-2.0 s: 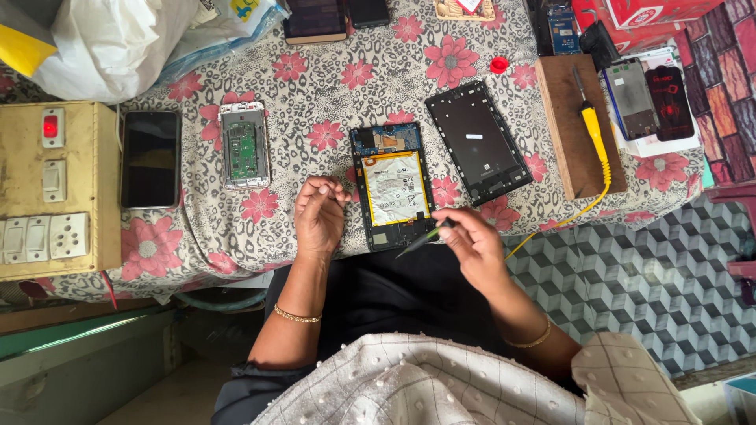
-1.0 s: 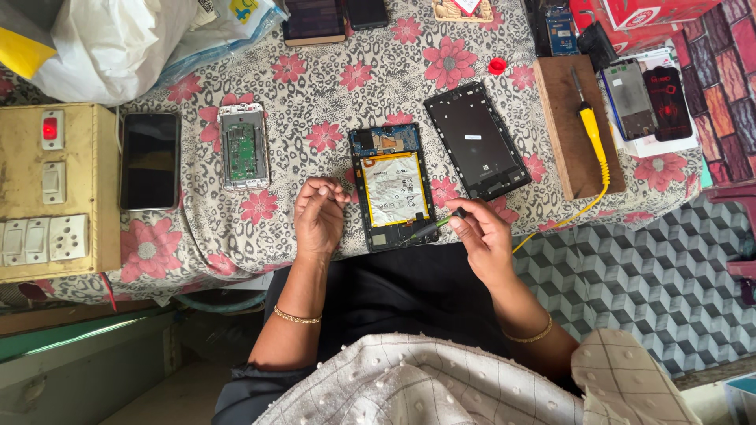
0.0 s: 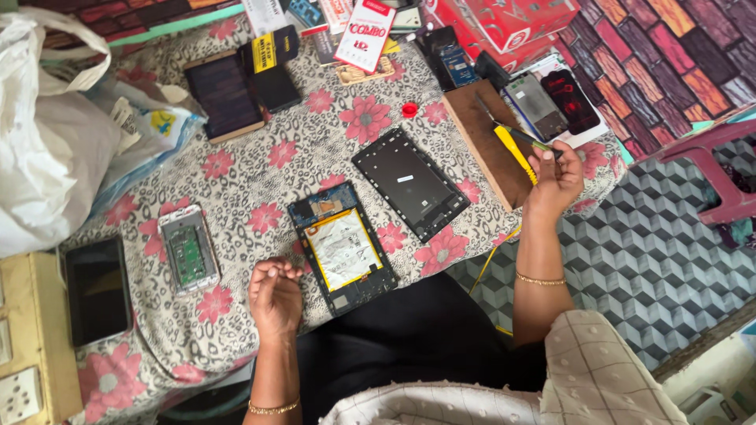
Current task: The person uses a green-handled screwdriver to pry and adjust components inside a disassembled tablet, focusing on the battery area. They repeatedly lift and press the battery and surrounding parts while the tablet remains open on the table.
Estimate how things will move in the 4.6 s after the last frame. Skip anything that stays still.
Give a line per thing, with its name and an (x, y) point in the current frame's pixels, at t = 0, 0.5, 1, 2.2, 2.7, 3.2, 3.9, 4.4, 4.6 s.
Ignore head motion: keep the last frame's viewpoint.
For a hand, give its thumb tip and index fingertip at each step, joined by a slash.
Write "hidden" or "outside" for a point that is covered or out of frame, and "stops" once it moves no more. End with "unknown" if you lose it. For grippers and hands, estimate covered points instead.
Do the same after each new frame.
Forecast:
green-handled screwdriver: (528, 139) (572, 98) (595, 100) (596, 126) (596, 124) (595, 122) (602, 137) (600, 154) (596, 153)
left hand: (273, 270)/(275, 268) (272, 267)/(275, 265) (273, 263)/(278, 260) (261, 263)/(270, 264) stops
right hand: (547, 150)/(556, 143) (583, 104)/(592, 100) (621, 109)/(628, 105) (629, 126)/(632, 124) (626, 126)/(628, 124) (623, 123)/(621, 128) (641, 134)/(632, 138) (650, 139)/(637, 129) (638, 128)/(624, 118)

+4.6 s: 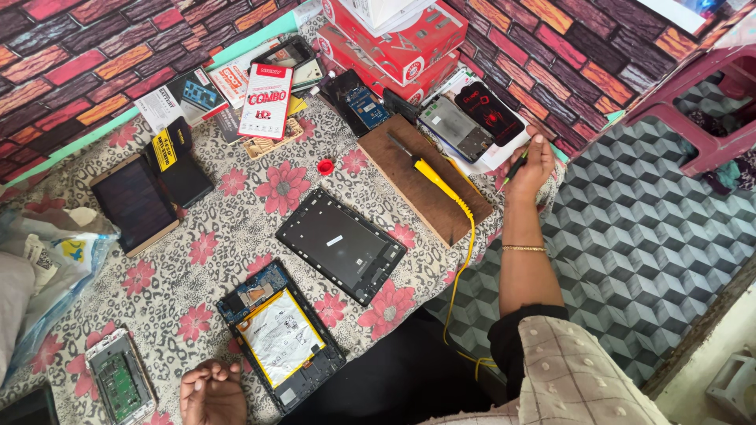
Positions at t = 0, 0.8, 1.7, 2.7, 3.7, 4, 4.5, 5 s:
green-handled screwdriver: (514, 169) (515, 168) (512, 181) (518, 182) (357, 311) (522, 145) (502, 126) (498, 127)
left hand: (198, 381)/(207, 379) (201, 378)/(207, 376) (228, 372)/(225, 359) (224, 368)/(226, 362) (229, 367)/(230, 361) (223, 372)/(223, 366) stops
right hand: (542, 137)/(528, 129) (536, 139)/(524, 133) (530, 159)/(527, 148) (515, 180)/(519, 162) (365, 327)/(353, 301) (515, 145)/(550, 135) (508, 120)/(531, 112) (505, 120)/(527, 112)

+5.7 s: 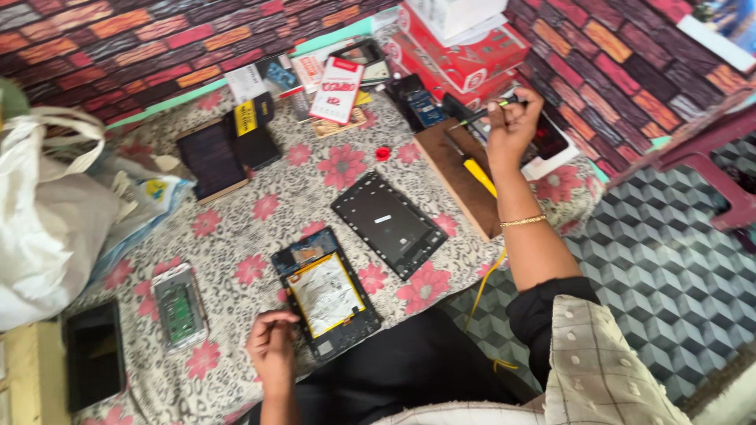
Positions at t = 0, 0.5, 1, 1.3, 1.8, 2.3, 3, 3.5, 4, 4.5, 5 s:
green-handled screwdriver: (484, 112) (389, 89) (388, 76) (387, 78) (389, 76) (392, 78) (380, 182) (392, 256) (371, 218) (311, 107) (305, 108)
left hand: (280, 322)/(286, 316) (311, 333)/(318, 324) (322, 336)/(326, 327) (322, 335)/(327, 328) (324, 336)/(329, 327) (324, 336)/(327, 328) (323, 335)/(327, 329) (321, 341)/(329, 335) (321, 340)/(327, 336) stops
right hand: (493, 103)/(516, 92) (393, 84)/(410, 70) (384, 76)/(396, 63) (384, 77)/(396, 65) (386, 77)/(399, 66) (390, 71)/(407, 60) (378, 168)/(390, 148) (380, 260)/(387, 244) (369, 223)/(374, 188) (313, 115)/(315, 87) (306, 117)/(302, 90)

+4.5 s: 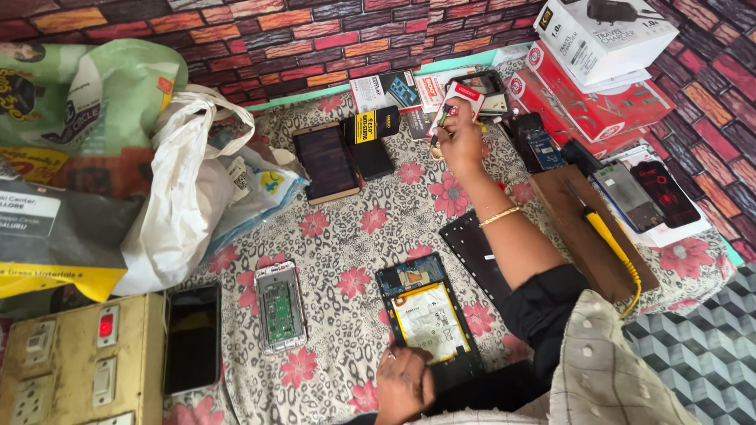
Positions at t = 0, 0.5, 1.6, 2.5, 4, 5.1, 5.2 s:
green-handled screwdriver: (439, 122) (431, 122) (502, 102) (514, 106) (511, 112) (516, 116) (522, 119)
right hand: (438, 129)/(450, 103) (429, 130)/(435, 104) (496, 104)/(523, 85) (510, 106)/(531, 95) (510, 112)/(532, 104) (517, 115)/(541, 108) (523, 115)/(547, 107)

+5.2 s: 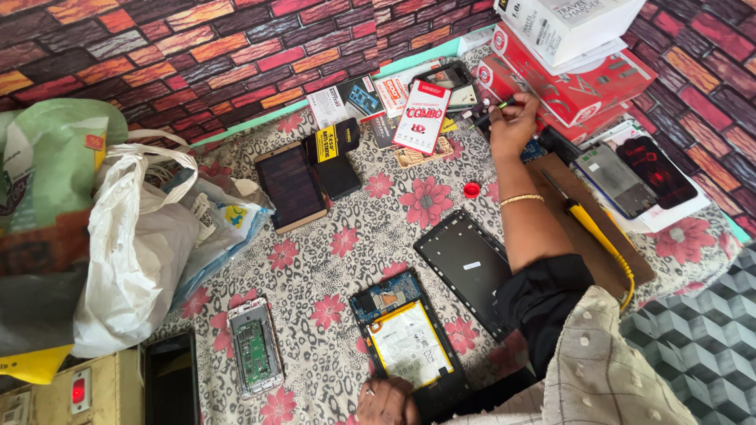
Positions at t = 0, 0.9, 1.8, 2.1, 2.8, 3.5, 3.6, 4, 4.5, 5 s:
green-handled screwdriver: (491, 111) (542, 202) (559, 152) (670, 108) (574, 205) (493, 339) (496, 353) (472, 387) (482, 377) (473, 369)
small red-capped bottle: hidden hidden (567, 153) (653, 104) (597, 101) (597, 101) (597, 101) (597, 101) (597, 101) hidden
left hand: (402, 392)/(405, 386) (407, 401)/(412, 395) (405, 399)/(410, 395) (408, 398)/(414, 394) (410, 400)/(413, 396) (377, 383)/(387, 377) (374, 377)/(383, 371) (386, 394)/(361, 355) (388, 398)/(366, 353) (391, 391)/(353, 351)
right hand: (492, 107)/(515, 95) (549, 180)/(551, 159) (547, 161)/(562, 148) (633, 99)/(667, 80) (567, 192)/(566, 159) (492, 352)/(473, 329) (488, 365)/(471, 340) (461, 408)/(458, 353) (463, 392)/(459, 348) (457, 378)/(454, 347)

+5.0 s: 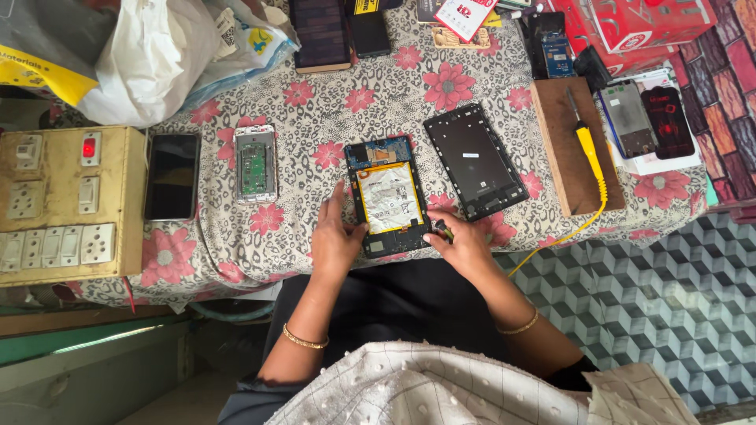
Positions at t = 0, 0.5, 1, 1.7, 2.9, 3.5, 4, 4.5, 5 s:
green-handled screwdriver: (442, 231) (438, 225) (427, 218) (421, 218) (520, 199) (521, 198) (514, 202) (483, 223) (437, 231)
opened tablet with exposed battery: (389, 196) (387, 200) (389, 200) (390, 198) (390, 198) (391, 194) (386, 187) (373, 188) (344, 187)
black tablet back cover: (475, 162) (475, 162) (475, 162) (475, 162) (474, 159) (466, 162) (460, 171) (437, 185) (378, 200)
left hand: (364, 229)/(339, 185) (368, 225)/(356, 187) (373, 224)/(366, 193) (372, 219)/(366, 195) (425, 214)/(407, 172) (417, 267)/(408, 177) (410, 254)/(405, 177) (393, 254)/(390, 176) (355, 254)/(346, 192)
right hand: (425, 236)/(430, 211) (422, 233)/(422, 206) (421, 221)/(414, 191) (418, 226)/(411, 192) (507, 200)/(527, 180) (508, 203)/(521, 171) (500, 210)/(499, 195) (469, 226)/(470, 206) (427, 236)/(425, 217)

